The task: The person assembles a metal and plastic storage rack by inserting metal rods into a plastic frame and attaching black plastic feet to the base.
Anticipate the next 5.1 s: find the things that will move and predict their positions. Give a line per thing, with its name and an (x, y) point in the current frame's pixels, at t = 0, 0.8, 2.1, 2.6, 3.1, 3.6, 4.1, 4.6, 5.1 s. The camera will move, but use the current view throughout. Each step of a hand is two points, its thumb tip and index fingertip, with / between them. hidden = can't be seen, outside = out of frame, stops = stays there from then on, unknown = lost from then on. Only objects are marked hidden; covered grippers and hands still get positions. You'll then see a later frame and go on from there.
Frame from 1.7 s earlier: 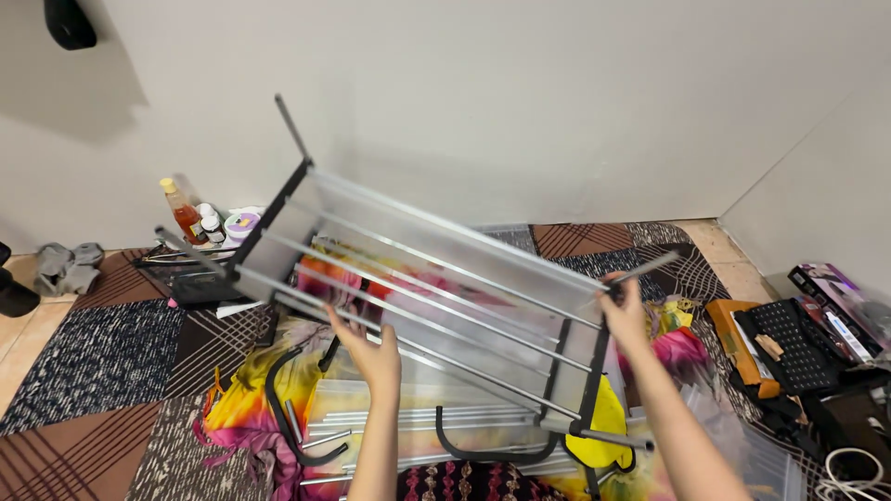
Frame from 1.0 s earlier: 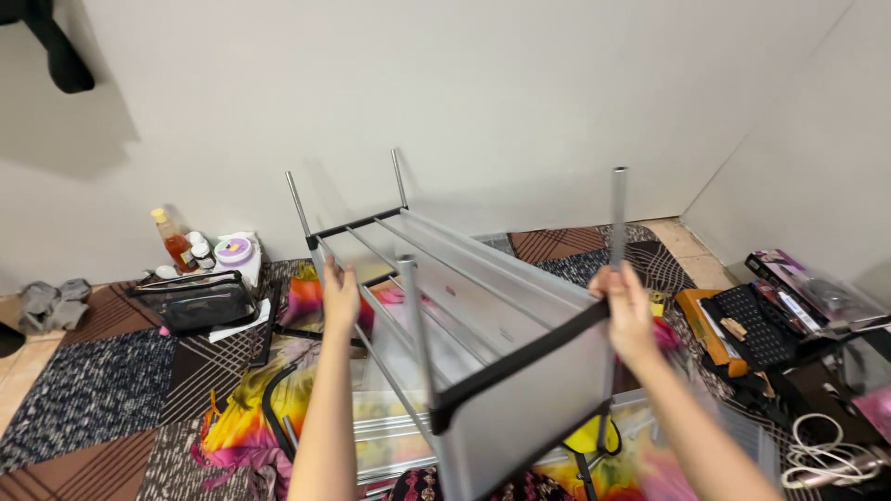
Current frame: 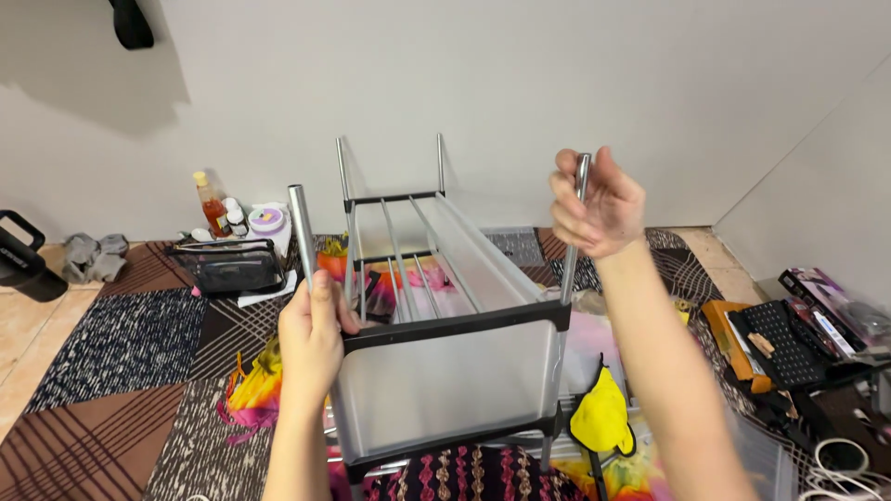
metal and plastic storage rack: (432, 299) (413, 310) (417, 318) (426, 313) (424, 322) (425, 322) (436, 313) (446, 315) (493, 321)
left hand: (320, 275)/(342, 303) (311, 275)/(332, 304) (309, 274)/(327, 307) (314, 276)/(333, 308) (319, 284)/(338, 313) (330, 290)/(348, 311) (349, 292)/(365, 310) (357, 294)/(371, 319) (508, 337)/(524, 350)
right hand: (602, 149)/(568, 176) (601, 202)/(574, 230) (615, 194)/(549, 219) (610, 192)/(584, 242) (586, 206)/(561, 235) (572, 223)/(564, 253) (608, 214)/(594, 253) (630, 204)/(566, 210) (648, 231)/(640, 244)

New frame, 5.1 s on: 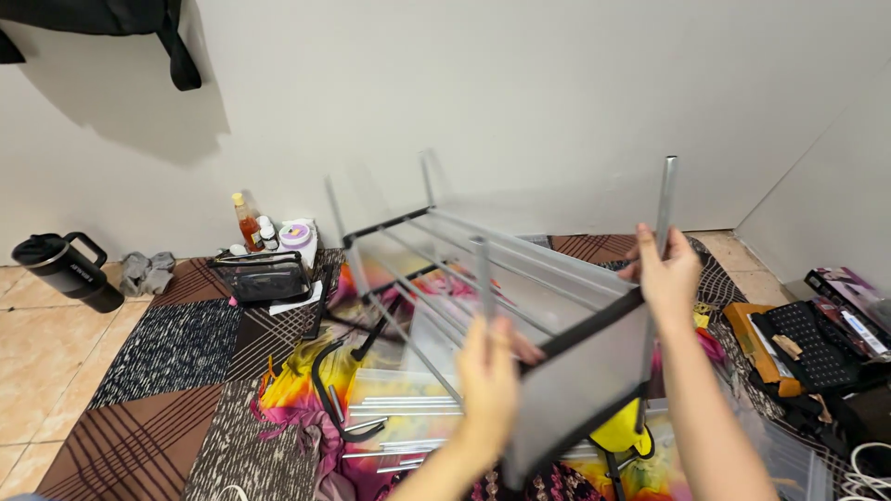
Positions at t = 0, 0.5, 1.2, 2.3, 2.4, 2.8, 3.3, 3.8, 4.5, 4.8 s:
metal and plastic storage rack: (494, 313) (486, 335) (418, 362) (419, 367) (420, 369) (419, 374) (420, 371) stops
left hand: (501, 321)/(518, 334) (742, 430)/(703, 403) (631, 392)/(610, 379) (464, 297)/(442, 287) stops
right hand: (642, 229)/(637, 243) (667, 221)/(667, 232) (595, 242)/(592, 223) (583, 269)/(589, 269) (584, 270)/(591, 271) (579, 273)/(583, 272) (572, 263)/(573, 254) (574, 278)/(589, 264) (557, 254)/(564, 234) (572, 240)/(580, 231)

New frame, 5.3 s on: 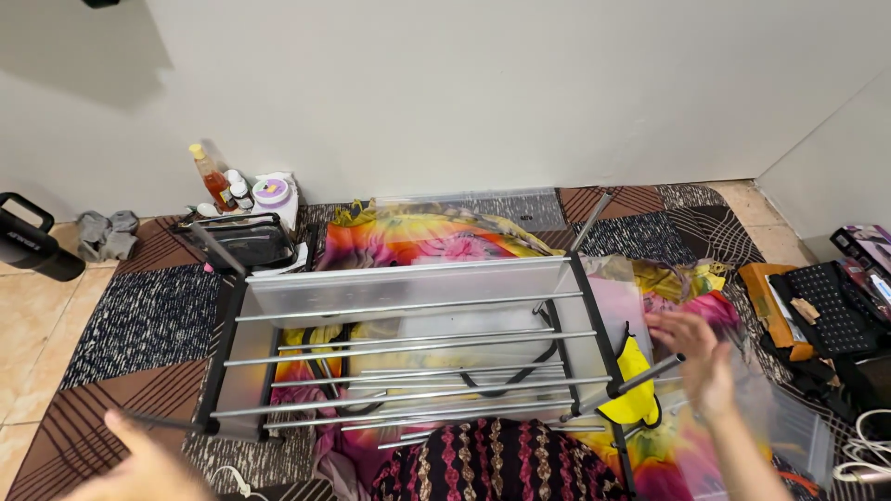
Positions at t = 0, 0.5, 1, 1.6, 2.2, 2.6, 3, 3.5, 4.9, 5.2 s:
metal and plastic storage rack: (412, 345) (443, 322) (487, 277) (480, 266) stops
black plastic side bracket: hidden hidden hidden (314, 322) (314, 322) (318, 319) (272, 355) (357, 306) (742, 173) (732, 187)
left hand: (139, 423)/(50, 485) (163, 374)/(210, 388) (280, 279)/(313, 293) (287, 333)/(294, 324) (283, 364)/(288, 362) (321, 354)/(327, 356) (307, 348)/(307, 348) (372, 305)/(376, 290) (511, 302)/(502, 302) (510, 304)/(501, 302)
right hand: (721, 337)/(665, 313) (772, 323)/(723, 354) (752, 244)/(725, 270) (533, 276)/(566, 246) (331, 392)/(320, 371) (339, 379)/(340, 353) (330, 410)/(324, 374) (414, 328)/(403, 313) (742, 199)/(739, 199) (738, 210)/(733, 213)

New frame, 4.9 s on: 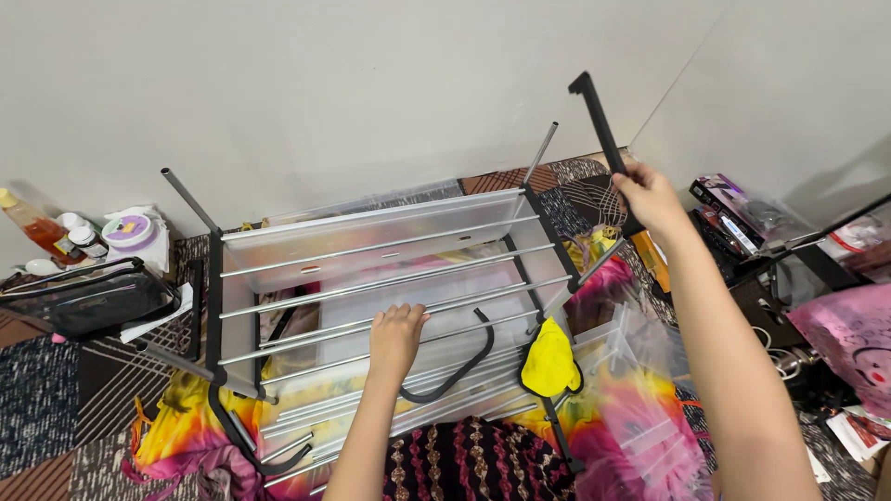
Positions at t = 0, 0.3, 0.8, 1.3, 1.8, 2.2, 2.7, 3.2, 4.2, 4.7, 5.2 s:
black plastic side bracket: (611, 153) (606, 167) (566, 166) (533, 249) (589, 222) (602, 182) (590, 167) stops
left hand: (427, 315)/(419, 316) (427, 317)/(418, 316) (425, 307)/(417, 290) (544, 261)/(545, 260) (597, 254)/(586, 248) (498, 257)/(479, 239) (491, 263)/(469, 243) (493, 263)/(472, 254) stops
right hand: (616, 177)/(614, 177) (616, 187)/(612, 190) (595, 206)/(601, 181) (567, 216)/(554, 178) (577, 203)/(578, 180) (585, 153)/(582, 129) (575, 144)/(572, 120) (574, 143)/(570, 120) (570, 147)/(566, 123) (568, 148)/(565, 119) (588, 163)/(573, 155)

